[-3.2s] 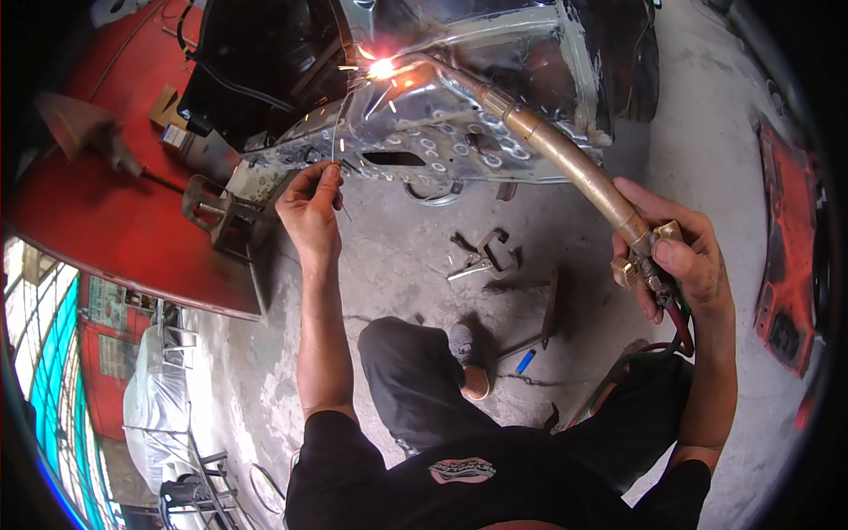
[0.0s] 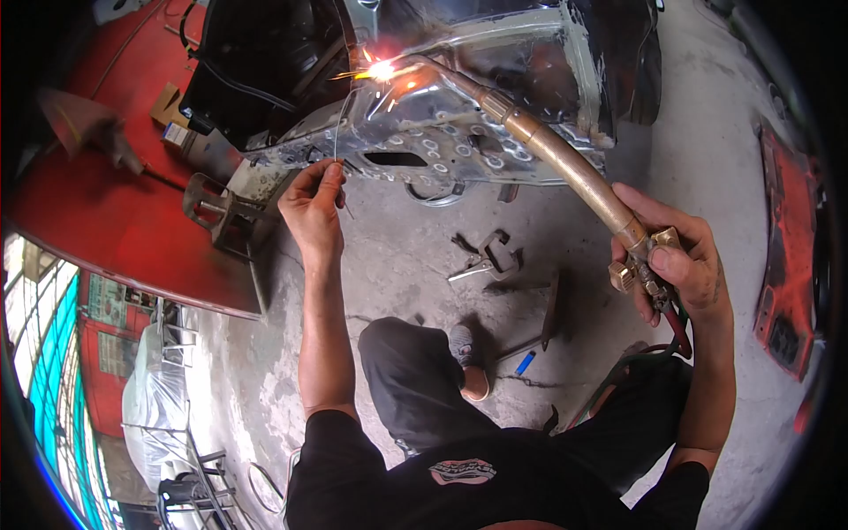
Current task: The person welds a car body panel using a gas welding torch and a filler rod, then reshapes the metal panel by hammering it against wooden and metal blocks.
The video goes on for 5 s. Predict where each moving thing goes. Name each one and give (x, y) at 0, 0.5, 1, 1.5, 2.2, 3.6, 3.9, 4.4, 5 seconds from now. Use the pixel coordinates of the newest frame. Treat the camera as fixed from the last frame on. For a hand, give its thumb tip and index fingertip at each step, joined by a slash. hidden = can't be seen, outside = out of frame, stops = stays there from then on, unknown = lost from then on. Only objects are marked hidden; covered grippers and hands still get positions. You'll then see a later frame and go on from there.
brass gas welding torch: hidden (573, 167) (573, 167) (573, 167) hidden (369, 309) (366, 307) (366, 319) (372, 322)
thin filler rod: (337, 126) (337, 126) (338, 126) (337, 127) (337, 127) (336, 253) (346, 256) (349, 272) (362, 267)
left hand: (336, 164)/(337, 160) (336, 165)/(338, 159) (335, 164)/(338, 160) (336, 164)/(338, 160) (335, 163)/(338, 160) (349, 296)/(349, 286) (354, 299)/(356, 292) (356, 308)/(359, 301) (369, 301)/(370, 297)

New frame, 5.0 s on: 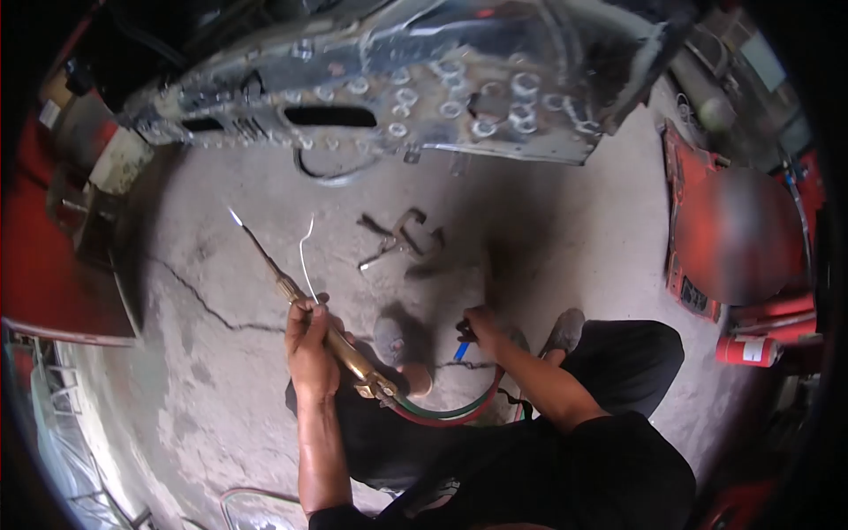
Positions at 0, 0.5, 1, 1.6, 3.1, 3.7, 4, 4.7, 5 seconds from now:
brass gas welding torch: (329, 338) (350, 323) (341, 323) (336, 321) (339, 326) (342, 327) (340, 334) (335, 332) (345, 345)
thin filler rod: (302, 260) (321, 240) (313, 241) (304, 240) (315, 241) (316, 244) (313, 251) (318, 255) (318, 259)
metal hammer: (470, 315) (469, 308) (505, 72) (484, 65) (498, 50) (456, 113) (478, 269) (511, 269) (511, 269)
flat brown bar: (486, 282) (486, 282) (486, 282) (486, 282) (486, 282) (486, 282) (484, 278) (482, 269) (476, 260)
left hand: (319, 308)/(319, 301) (337, 290)/(337, 288) (329, 289)/(329, 287) (322, 290)/(322, 290) (328, 290)/(329, 292) (330, 290)/(331, 289) (328, 300)/(330, 300) stops
right hand: (462, 314)/(462, 316) (500, 346)/(498, 321) (463, 120)/(465, 126) (440, 99)/(448, 107) (443, 87)/(443, 101) (453, 170)/(463, 169) (484, 289)/(490, 282) (458, 298)/(464, 284) (492, 292)/(494, 266)

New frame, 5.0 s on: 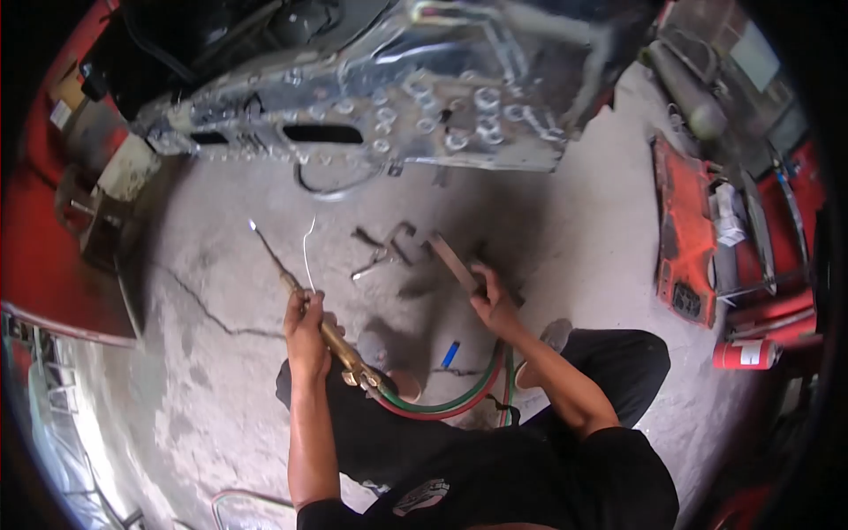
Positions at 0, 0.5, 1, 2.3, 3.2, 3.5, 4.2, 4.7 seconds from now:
brass gas welding torch: (327, 335) (315, 347) (308, 342) (329, 347) (351, 332) (312, 346) (327, 338) (334, 335)
thin filler rod: (306, 257) (288, 270) (275, 267) (300, 268) (331, 246) (285, 281) (293, 262) (308, 263)
flat brown bar: (456, 265) (573, 34) (475, 35) (575, 32) outside outside (549, 19) (471, 15)
left hand: (317, 295)/(316, 295) (304, 306)/(304, 308) (288, 309)/(288, 311) (316, 303)/(317, 304) (343, 289)/(346, 292) (296, 309)/(299, 308) (314, 306)/(314, 305) (322, 296)/(323, 297)
right hand: (471, 295)/(474, 270) (615, 61)/(594, 28) (571, 64)/(547, 29) (611, 59)/(587, 22) outside outside (641, 77)/(587, 24) (584, 47)/(522, 9)

